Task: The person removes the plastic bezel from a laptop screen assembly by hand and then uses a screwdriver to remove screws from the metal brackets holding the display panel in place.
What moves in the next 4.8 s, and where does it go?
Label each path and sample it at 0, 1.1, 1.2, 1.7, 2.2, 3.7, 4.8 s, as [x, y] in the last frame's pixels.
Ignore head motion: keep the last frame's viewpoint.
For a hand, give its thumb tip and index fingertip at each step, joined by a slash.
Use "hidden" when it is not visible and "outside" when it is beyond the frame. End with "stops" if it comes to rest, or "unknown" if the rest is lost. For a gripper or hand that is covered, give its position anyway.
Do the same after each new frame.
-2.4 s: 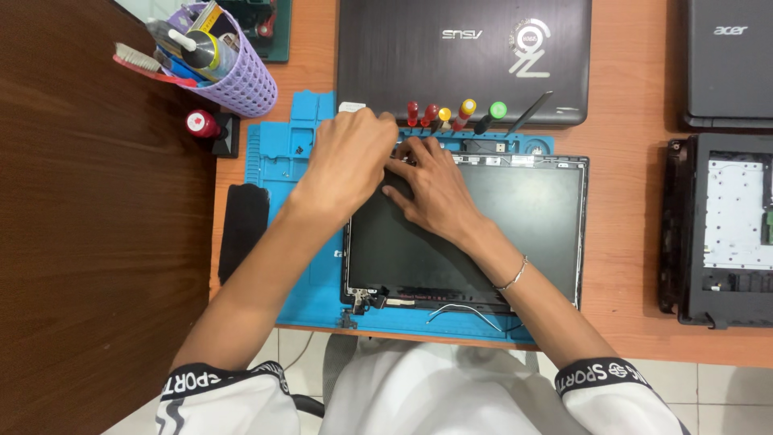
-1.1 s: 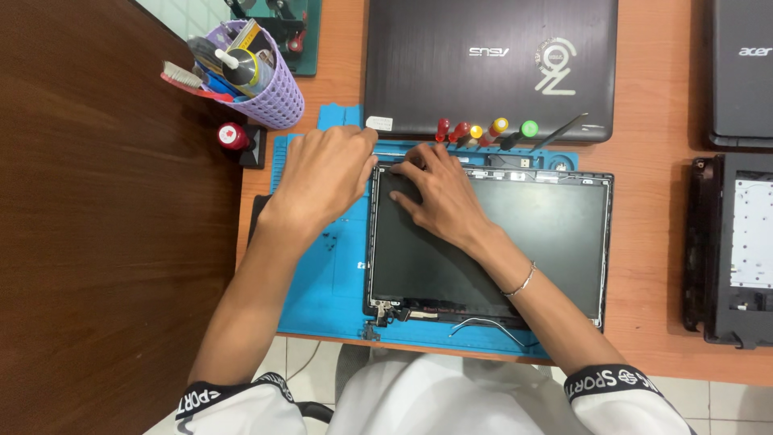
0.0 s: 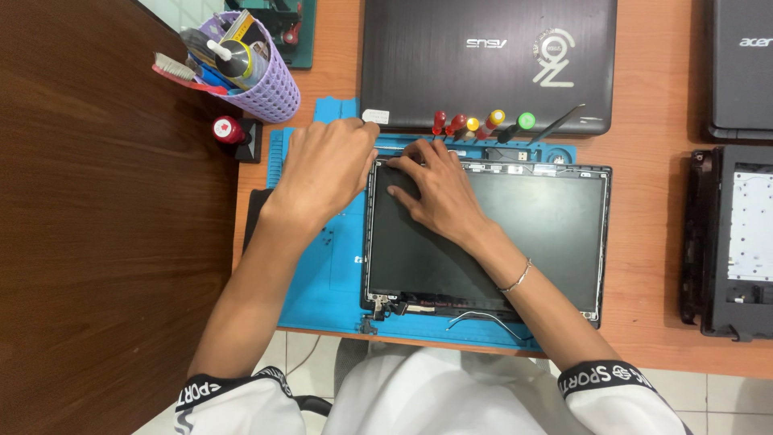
left hand: [373, 149]/[361, 147] [362, 162]/[376, 142] [362, 165]/[373, 144] [369, 151]/[375, 139] [367, 157]/[374, 141] [373, 157]/[378, 142] [369, 146]/[358, 142]

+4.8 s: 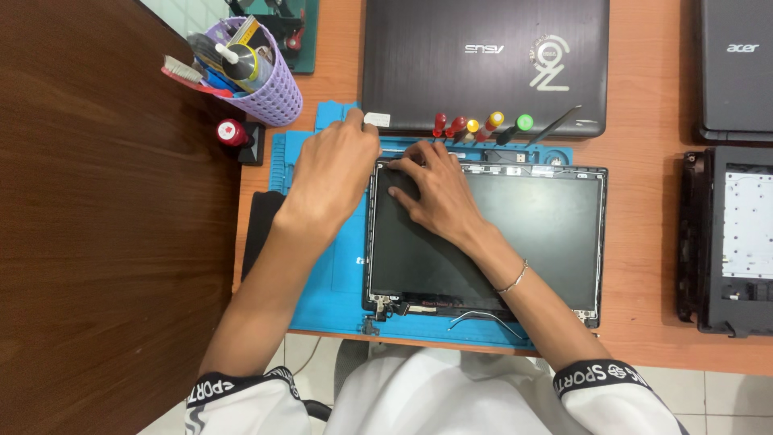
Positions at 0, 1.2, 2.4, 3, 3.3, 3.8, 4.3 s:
yellow-green handled screwdriver: hidden [323, 197] [316, 194] [333, 182] [345, 184] hidden hidden
left hand: [371, 148]/[360, 143] [314, 199]/[312, 181] [312, 191]/[300, 184] [335, 184]/[325, 170] [348, 181]/[336, 168] [353, 232]/[341, 224] [355, 304]/[348, 294]
right hand: [393, 193]/[392, 166] [359, 218]/[346, 200] [358, 217]/[349, 204] [383, 201]/[381, 170] [387, 204]/[388, 171] [385, 240]/[376, 204] [387, 297]/[383, 281]

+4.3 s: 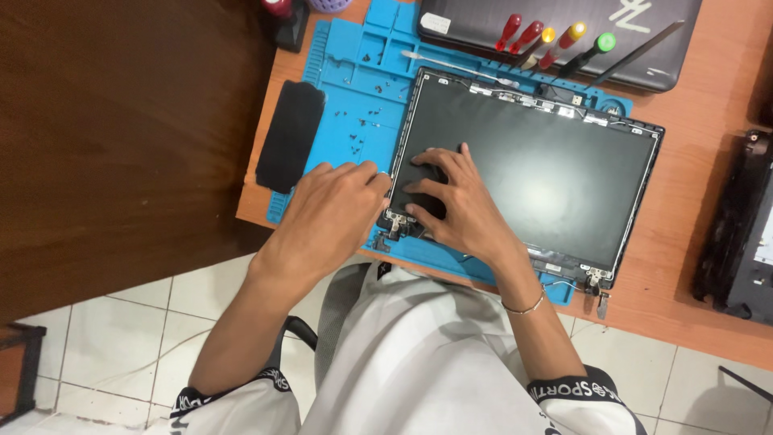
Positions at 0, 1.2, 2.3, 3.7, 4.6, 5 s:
left hand: [385, 203]/[379, 193] [371, 229]/[382, 223] [376, 232]/[378, 227] [374, 228]/[376, 222] [371, 236]/[378, 219] [369, 228]/[372, 216]
right hand: [411, 213]/[410, 196] [408, 234]/[409, 216] stops

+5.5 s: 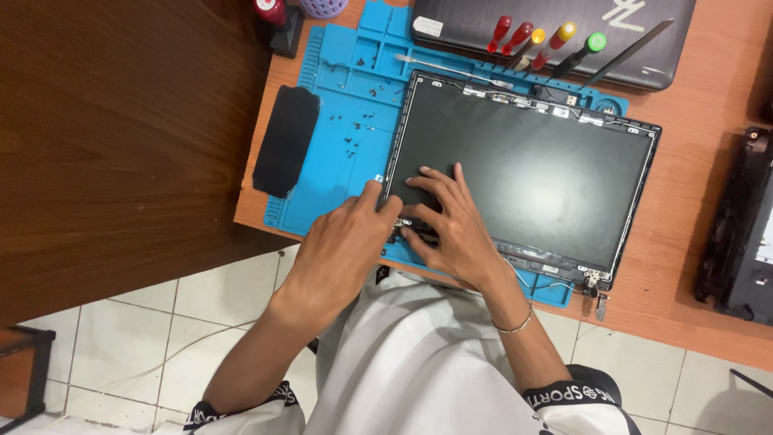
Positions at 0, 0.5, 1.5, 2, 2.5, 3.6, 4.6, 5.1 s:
yellow-green handled screwdriver: hidden [382, 213] [346, 155] [344, 151] [338, 160] [394, 229] hidden hidden
left hand: [372, 234]/[381, 211] [356, 226]/[363, 211] [320, 182]/[334, 153] [324, 173]/[332, 154] [326, 175]/[326, 165] [379, 233]/[381, 229] [387, 240]/[397, 223] [386, 233]/[387, 220]
right hand: [406, 234]/[404, 214] [402, 234]/[400, 215] [377, 199]/[382, 146] [373, 192]/[377, 141] [377, 190]/[379, 142] [418, 231]/[405, 202] stops

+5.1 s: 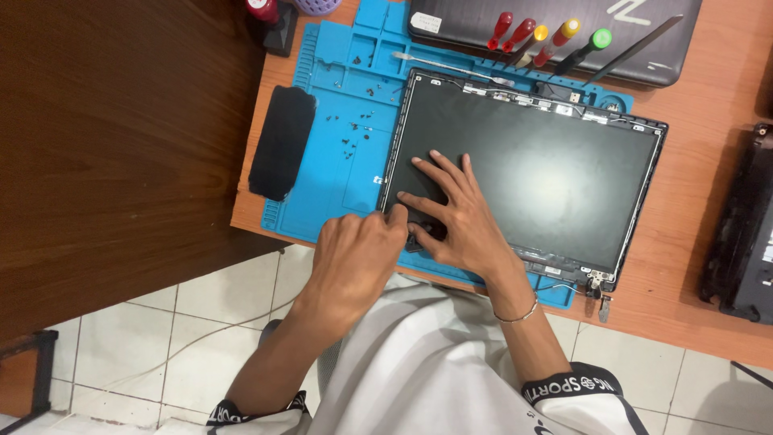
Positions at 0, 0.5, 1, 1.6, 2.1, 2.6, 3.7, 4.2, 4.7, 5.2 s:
left hand: [381, 237]/[383, 223] [377, 242]/[379, 231] [383, 243]/[386, 232] [387, 239]/[388, 226] [387, 240]/[393, 218] [383, 240]/[384, 216] [386, 240]/[386, 224] [396, 233]/[375, 233] [379, 241]/[386, 215] [395, 224]/[371, 221]

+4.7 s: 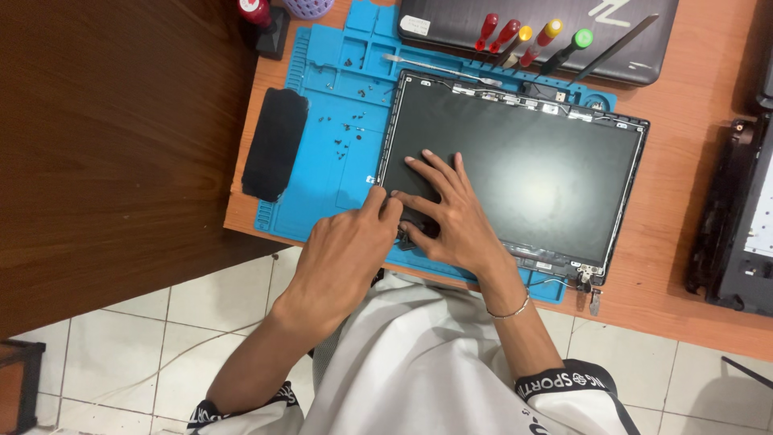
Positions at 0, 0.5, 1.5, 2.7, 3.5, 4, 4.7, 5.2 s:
yellow-green handled screwdriver: hidden hidden [326, 163] [370, 238] hidden hidden hidden hidden
left hand: [372, 239]/[379, 214] [387, 222]/[364, 220] [315, 175]/[309, 175] [363, 241]/[352, 242] [358, 255]/[371, 234] [359, 260]/[363, 247] [369, 254]/[372, 230] [372, 252]/[373, 238]
right hand: [407, 228]/[395, 197] [408, 228]/[395, 197] [372, 190]/[363, 151] [403, 233]/[390, 208] [406, 232]/[392, 209] [408, 225]/[395, 209] [402, 234]/[397, 210] [405, 235]/[397, 210]

